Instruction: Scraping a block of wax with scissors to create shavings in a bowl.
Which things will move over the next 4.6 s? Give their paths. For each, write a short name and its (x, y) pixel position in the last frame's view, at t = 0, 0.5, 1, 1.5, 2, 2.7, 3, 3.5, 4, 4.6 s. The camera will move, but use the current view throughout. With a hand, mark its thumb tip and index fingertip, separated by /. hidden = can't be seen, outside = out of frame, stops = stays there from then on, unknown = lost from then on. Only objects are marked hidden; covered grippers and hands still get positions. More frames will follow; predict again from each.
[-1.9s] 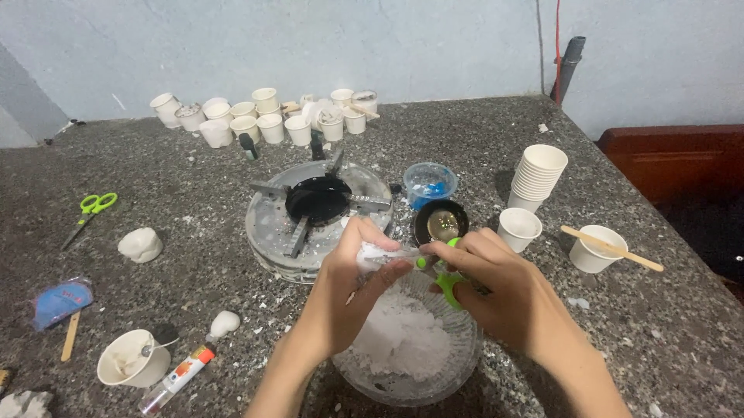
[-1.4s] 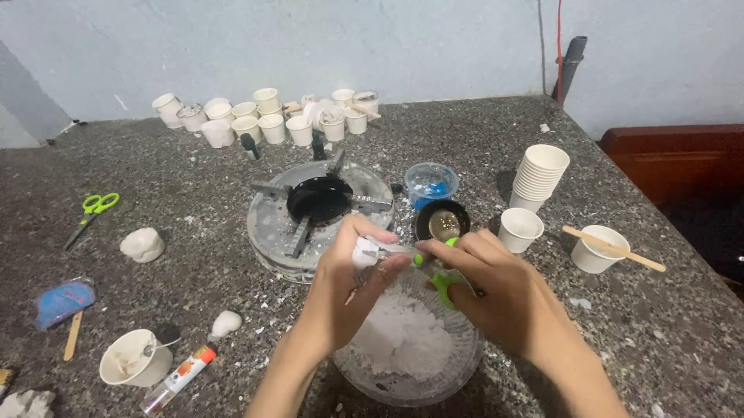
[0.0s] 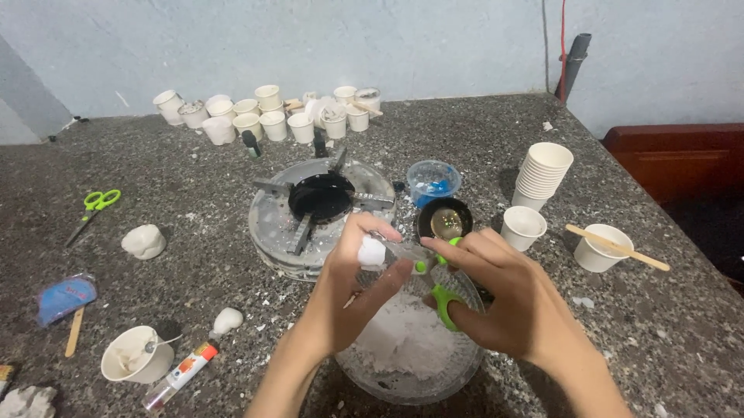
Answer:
green-handled scissors: (427, 269) (425, 272) (426, 271) (428, 274) (428, 276) (428, 277) (428, 275) (437, 260) (446, 256) (433, 264)
left hand: (410, 262)/(398, 242) (411, 266)/(400, 244) (411, 266)/(397, 246) (412, 266)/(398, 255) (410, 265)/(396, 263) (409, 266)/(394, 265) (408, 267)/(390, 271) (412, 276)/(398, 257) (388, 273)/(400, 231) (413, 281)/(393, 210)
right hand: (443, 300)/(424, 240) (439, 304)/(420, 245) (434, 306)/(422, 246) (443, 302)/(418, 255) (440, 307)/(417, 263) (435, 305)/(420, 267) (441, 301)/(421, 266) (466, 275)/(441, 240) (476, 270)/(449, 230) (457, 304)/(430, 248)

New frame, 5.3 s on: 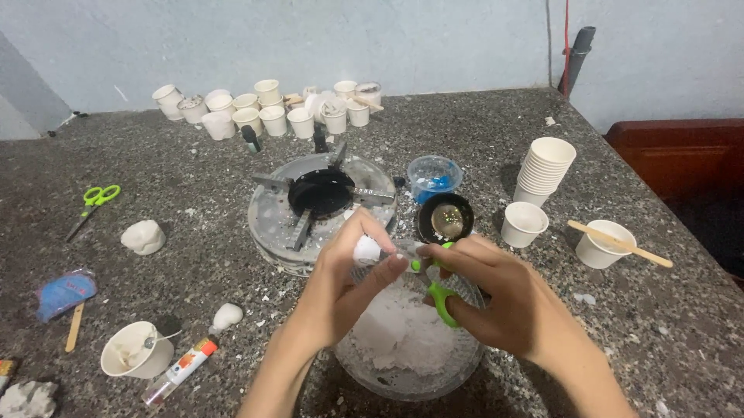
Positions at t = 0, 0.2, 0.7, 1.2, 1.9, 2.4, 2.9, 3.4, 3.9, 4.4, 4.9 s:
left hand: (402, 256)/(394, 259) (401, 258)/(394, 263) (397, 254)/(405, 244) (397, 254)/(408, 241) (389, 293)/(394, 209) (421, 290)/(405, 237) (419, 284)/(405, 246) (414, 271)/(397, 256) (409, 266)/(397, 262) (413, 270)/(405, 242) (361, 243)/(400, 214)

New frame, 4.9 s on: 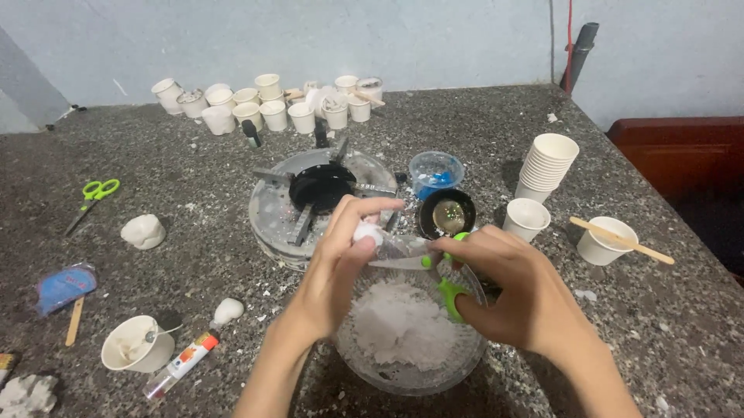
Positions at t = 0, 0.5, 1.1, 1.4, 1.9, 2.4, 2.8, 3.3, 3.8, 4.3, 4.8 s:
green-handled scissors: (431, 262) (443, 250) (440, 248) (438, 248) (440, 248) (441, 247) (440, 249) (439, 249) (439, 245) stops
small white wax chunk: (367, 235) (374, 225) (382, 215) stops
left hand: (366, 237)/(403, 208) (420, 286)/(421, 274) (376, 227)/(384, 199) (375, 224)/(382, 198) (373, 224)/(382, 204) (370, 223)/(383, 202) (364, 225)/(390, 205) (369, 224)/(383, 203) stops
right hand: (461, 297)/(428, 250) (469, 285)/(445, 236) (460, 284)/(441, 232) (454, 278)/(439, 229) (458, 274)/(441, 228) (457, 271)/(442, 230) (468, 273)/(443, 231) (459, 277)/(438, 238) (452, 275)/(444, 229) (464, 269)/(445, 233) (458, 270)/(447, 220)

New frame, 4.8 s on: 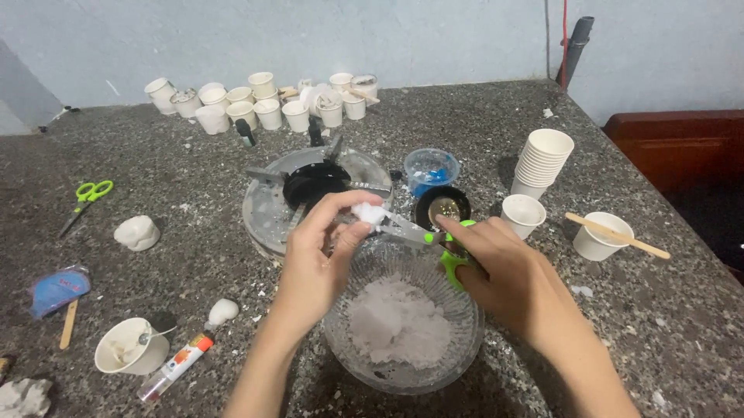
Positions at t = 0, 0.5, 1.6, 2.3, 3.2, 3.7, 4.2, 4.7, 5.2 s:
small white wax chunk: (369, 214) (373, 216) (370, 219) (359, 222) (359, 207) (353, 204) (352, 200) (359, 206) (355, 212)
left hand: (367, 222)/(377, 201) (370, 222)/(383, 204) (366, 222)/(382, 201) (350, 205)/(380, 200) (344, 199)/(375, 197) (337, 195)/(375, 193) (360, 205)/(382, 179) (368, 215)/(381, 172) (366, 220)/(373, 170)
right hand: (452, 268)/(441, 217) (451, 289)/(434, 211) (463, 259)/(444, 223) (446, 276)/(434, 239) (450, 276)/(446, 247) (442, 261)/(423, 230) (449, 262)/(436, 222) (445, 267)/(433, 222) (445, 261)/(432, 220)

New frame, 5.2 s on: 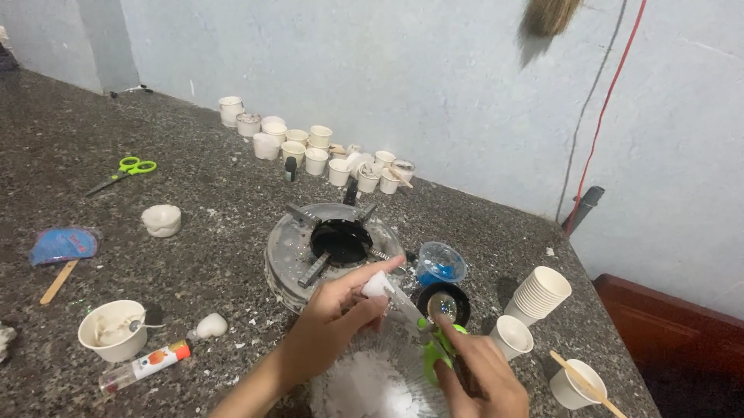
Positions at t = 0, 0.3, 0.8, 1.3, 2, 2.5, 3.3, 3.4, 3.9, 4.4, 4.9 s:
small white wax chunk: (377, 286) (377, 285) (379, 290) (379, 292) (381, 292) (384, 300) (384, 303) stops
left hand: (386, 298)/(403, 254) (386, 298)/(406, 258) (387, 304)/(409, 262) (385, 303)/(411, 263) (399, 312)/(408, 295) (405, 321)/(405, 307) (401, 315)/(397, 315) (401, 317)/(398, 314) (401, 319)/(394, 313) (401, 320)/(394, 315) (402, 319)/(393, 319)
right hand: (436, 360)/(436, 317) (447, 356)/(439, 320) (439, 358)/(441, 317) (438, 359)/(439, 321) (432, 376)/(438, 319) (431, 367)/(435, 320) (434, 364)/(435, 320) (438, 363)/(436, 321) (441, 363)/(438, 322) (442, 360)/(439, 321) (446, 361)/(442, 326)

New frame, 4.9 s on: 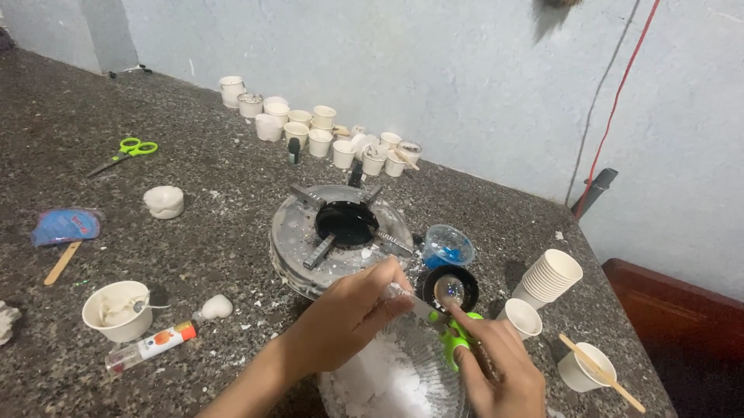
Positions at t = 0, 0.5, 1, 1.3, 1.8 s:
left hand: (411, 300)/(401, 301) (412, 300)/(410, 283) (407, 295)/(405, 293) (410, 293)/(403, 298) (407, 293)/(411, 287)

